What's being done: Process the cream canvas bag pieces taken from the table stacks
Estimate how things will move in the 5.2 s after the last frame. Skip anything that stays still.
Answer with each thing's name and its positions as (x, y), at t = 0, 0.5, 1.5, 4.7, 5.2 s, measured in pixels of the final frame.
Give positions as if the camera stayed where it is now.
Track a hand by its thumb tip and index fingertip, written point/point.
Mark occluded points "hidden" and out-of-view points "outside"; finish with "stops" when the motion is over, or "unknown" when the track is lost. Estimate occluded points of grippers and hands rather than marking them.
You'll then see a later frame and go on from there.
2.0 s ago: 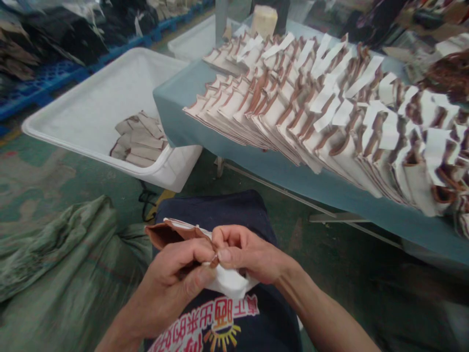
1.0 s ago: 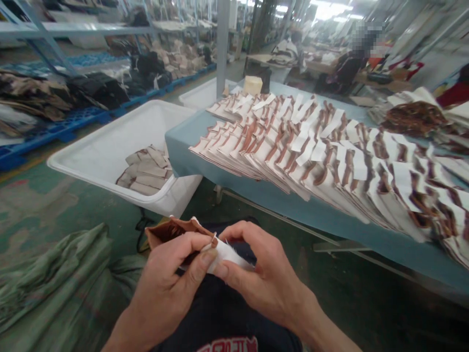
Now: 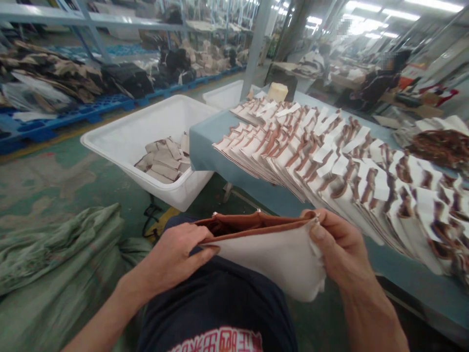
cream canvas bag piece with brown lining and white label: (264, 249) (197, 238) (233, 240) (266, 239) (260, 262)
left hand: (214, 248)/(211, 254) (201, 217)/(191, 228) (238, 246)/(239, 260) (262, 212)/(271, 204) (249, 220)/(241, 228)
right hand: (302, 224)/(299, 235) (203, 257)/(216, 225) (245, 248)/(248, 252) (312, 193)/(299, 205) (285, 227)/(277, 241)

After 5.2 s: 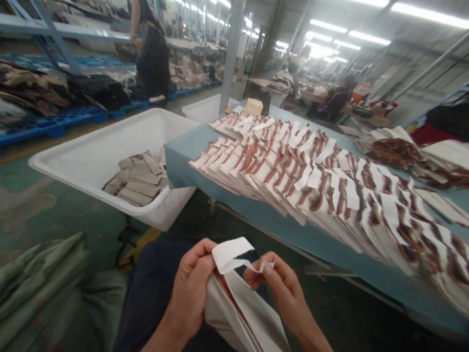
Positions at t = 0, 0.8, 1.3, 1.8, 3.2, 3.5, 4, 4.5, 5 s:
cream canvas bag piece with brown lining and white label: (238, 311) (231, 316) (241, 324) (242, 323) (247, 334) (243, 325) (225, 310) (225, 303) (221, 301)
left hand: (224, 259)/(216, 267) (207, 272)/(216, 279) (214, 281)/(223, 298) (211, 289)/(221, 305) (226, 279)/(217, 293) (215, 271)/(216, 284) (212, 293)/(203, 288) (216, 286)/(224, 282) (216, 284)/(224, 281)
right hand: (265, 260)/(258, 274) (218, 282)/(219, 289) (224, 259)/(222, 274) (236, 251)/(227, 271) (237, 266)/(225, 269) (224, 267)/(226, 279) (230, 272)/(231, 292) (237, 279)/(240, 301) (227, 276)/(233, 292)

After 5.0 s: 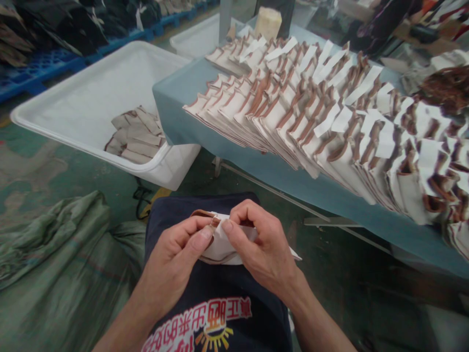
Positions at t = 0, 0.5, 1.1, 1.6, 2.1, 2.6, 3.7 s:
cream canvas bag piece with brown lining and white label: (221, 242) (218, 243) (218, 242) (211, 234) (207, 238) (207, 245) (213, 269)
left hand: (215, 228)/(225, 226) (213, 229)/(218, 234) (218, 227)/(219, 230) (212, 235)/(211, 236) (204, 235)/(211, 242) (206, 244)/(213, 254) (188, 247)/(208, 255)
right hand: (226, 221)/(234, 235) (219, 221)/(229, 231) (216, 222)/(225, 230) (211, 225)/(222, 233) (205, 228)/(217, 232) (217, 235)/(208, 211) (210, 252)/(219, 252)

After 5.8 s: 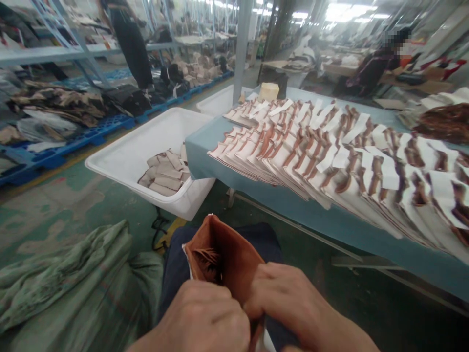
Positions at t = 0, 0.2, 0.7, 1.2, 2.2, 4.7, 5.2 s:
cream canvas bag piece with brown lining and white label: (224, 269) (227, 266) (259, 278) (262, 276) (245, 276) (225, 254) (230, 283)
left hand: (266, 343)/outside outside/(211, 307) (233, 267)/(240, 269) (257, 243)/(240, 251) (235, 232)/(231, 244) (218, 244)/(198, 261) (214, 221)/(215, 253)
right hand: outside/(249, 342) (220, 311)/(248, 313) (275, 230)/(282, 243) (259, 260)/(265, 236) (243, 232)/(251, 240) (249, 254)/(272, 263) (240, 219)/(245, 228)

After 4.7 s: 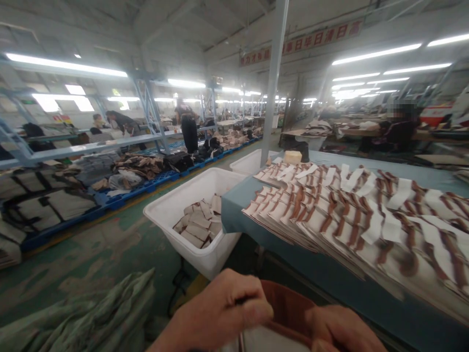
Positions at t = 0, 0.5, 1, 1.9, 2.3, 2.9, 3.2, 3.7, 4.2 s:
cream canvas bag piece with brown lining and white label: (278, 328) outside outside outside outside outside outside outside outside
left hand: (272, 314)/(249, 331) (264, 286)/(265, 326) (282, 328)/(274, 342) (258, 312)/(257, 332) (253, 309)/(251, 322) (267, 316)/(259, 329) (259, 319)/(250, 335) (261, 316)/(249, 337) (256, 312)/(259, 329)
right hand: (306, 331)/outside (283, 288)/(289, 302) (281, 349)/(289, 326) (273, 322)/(287, 328) (275, 316)/(277, 328) (278, 309)/(296, 334) (274, 322)/(288, 344) (266, 334)/(288, 347) (275, 326)/(289, 335)

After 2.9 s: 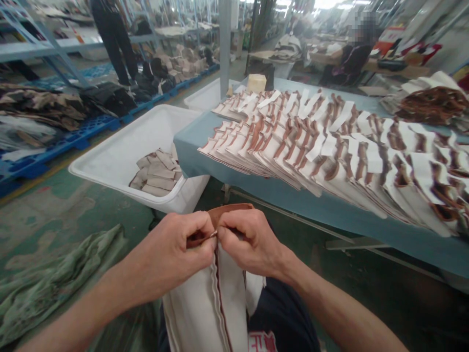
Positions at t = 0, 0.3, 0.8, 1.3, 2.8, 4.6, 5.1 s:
cream canvas bag piece with brown lining and white label: (213, 288) (210, 289) (208, 288) (208, 290) (213, 286) (161, 155) (161, 155)
cream canvas bag piece with brown lining: (212, 145) (212, 145) (212, 145) (212, 145) (212, 145) (212, 145) (189, 142)
left hand: (209, 243)/(201, 254) (203, 247)/(195, 261) (203, 244)/(192, 264) (199, 242)/(204, 254) (239, 261)/(201, 276) (204, 145)/(205, 160) (167, 132)/(169, 129)
right hand: (223, 233)/(238, 247) (218, 245)/(230, 256) (206, 258)/(229, 259) (220, 247)/(232, 250) (227, 263)/(227, 271) (219, 158)/(220, 168) (226, 154)/(226, 152)

